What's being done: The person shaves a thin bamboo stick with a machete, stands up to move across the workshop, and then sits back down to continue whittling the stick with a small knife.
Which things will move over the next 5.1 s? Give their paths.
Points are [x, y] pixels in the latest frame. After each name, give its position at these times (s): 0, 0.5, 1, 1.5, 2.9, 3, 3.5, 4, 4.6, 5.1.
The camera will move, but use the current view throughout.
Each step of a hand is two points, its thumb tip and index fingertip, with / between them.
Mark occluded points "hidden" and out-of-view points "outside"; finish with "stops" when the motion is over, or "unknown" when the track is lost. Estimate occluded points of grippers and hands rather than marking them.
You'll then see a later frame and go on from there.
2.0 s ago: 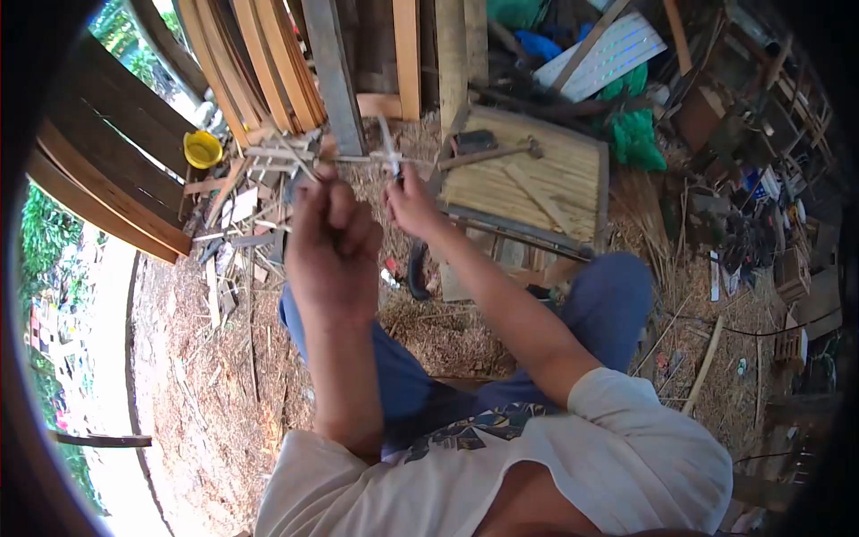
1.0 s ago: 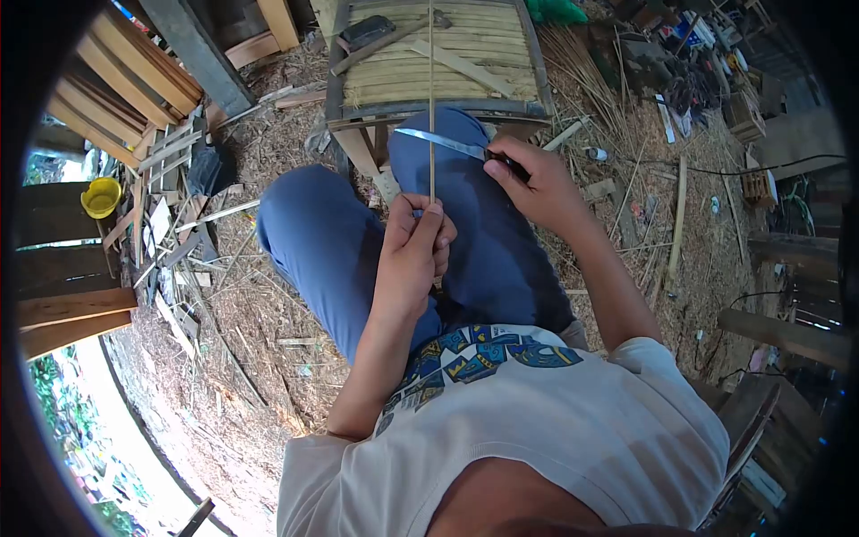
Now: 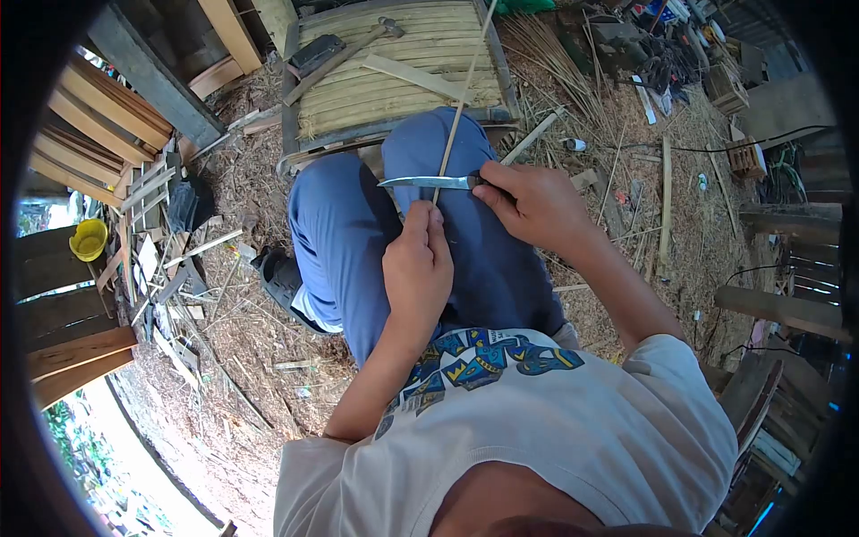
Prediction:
thin bamboo stick: [462, 105] [455, 135] [451, 114] [434, 133] [421, 176] [430, 162] [451, 158] [465, 116] [456, 133] [461, 131]
small knife with dark handle: [456, 183] [455, 181] [453, 187] [441, 196] [439, 191] [440, 193] [456, 181] [449, 194] stops
left hand: [436, 215]/[437, 218] [417, 268]/[417, 268] [433, 212]/[433, 220] [418, 250]/[418, 254] [403, 291]/[413, 308] [414, 260]/[424, 277] [413, 298]/[425, 309] [437, 216]/[446, 228] [427, 250]/[432, 253] [433, 251]/[437, 253]
right hand: [479, 192]/[493, 186] [478, 194]/[495, 191] [480, 199]/[495, 193] [468, 207]/[485, 200] [464, 205]/[484, 201] [463, 207]/[483, 202] [478, 197]/[497, 194] [474, 207]/[492, 202] stops

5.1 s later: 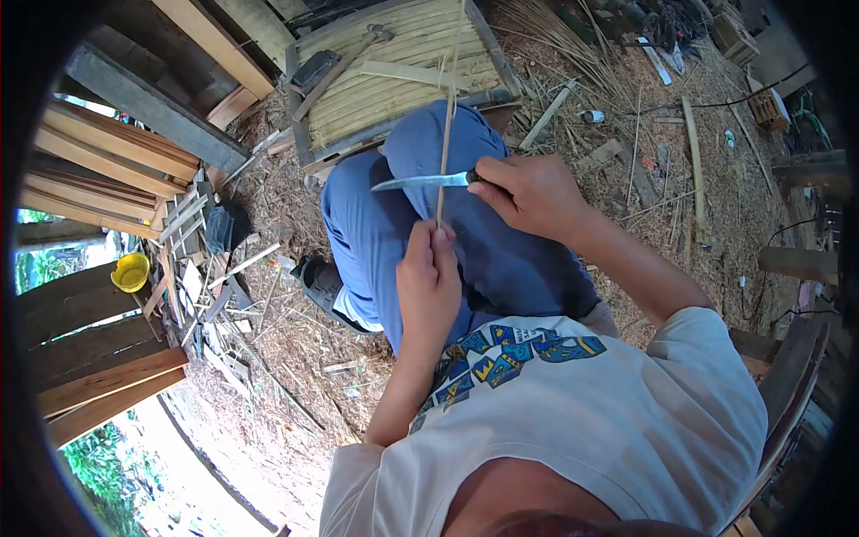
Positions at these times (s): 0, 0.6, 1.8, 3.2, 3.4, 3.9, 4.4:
thin bamboo stick: [450, 114] [441, 102] [447, 128] [451, 102] [449, 106] [446, 137] [451, 95]
left hand: [441, 233]/[447, 235] [435, 208]/[443, 210] [433, 269]/[446, 277] [439, 211]/[453, 226] [436, 215]/[450, 231] [428, 268]/[441, 285] [442, 207]/[455, 218]

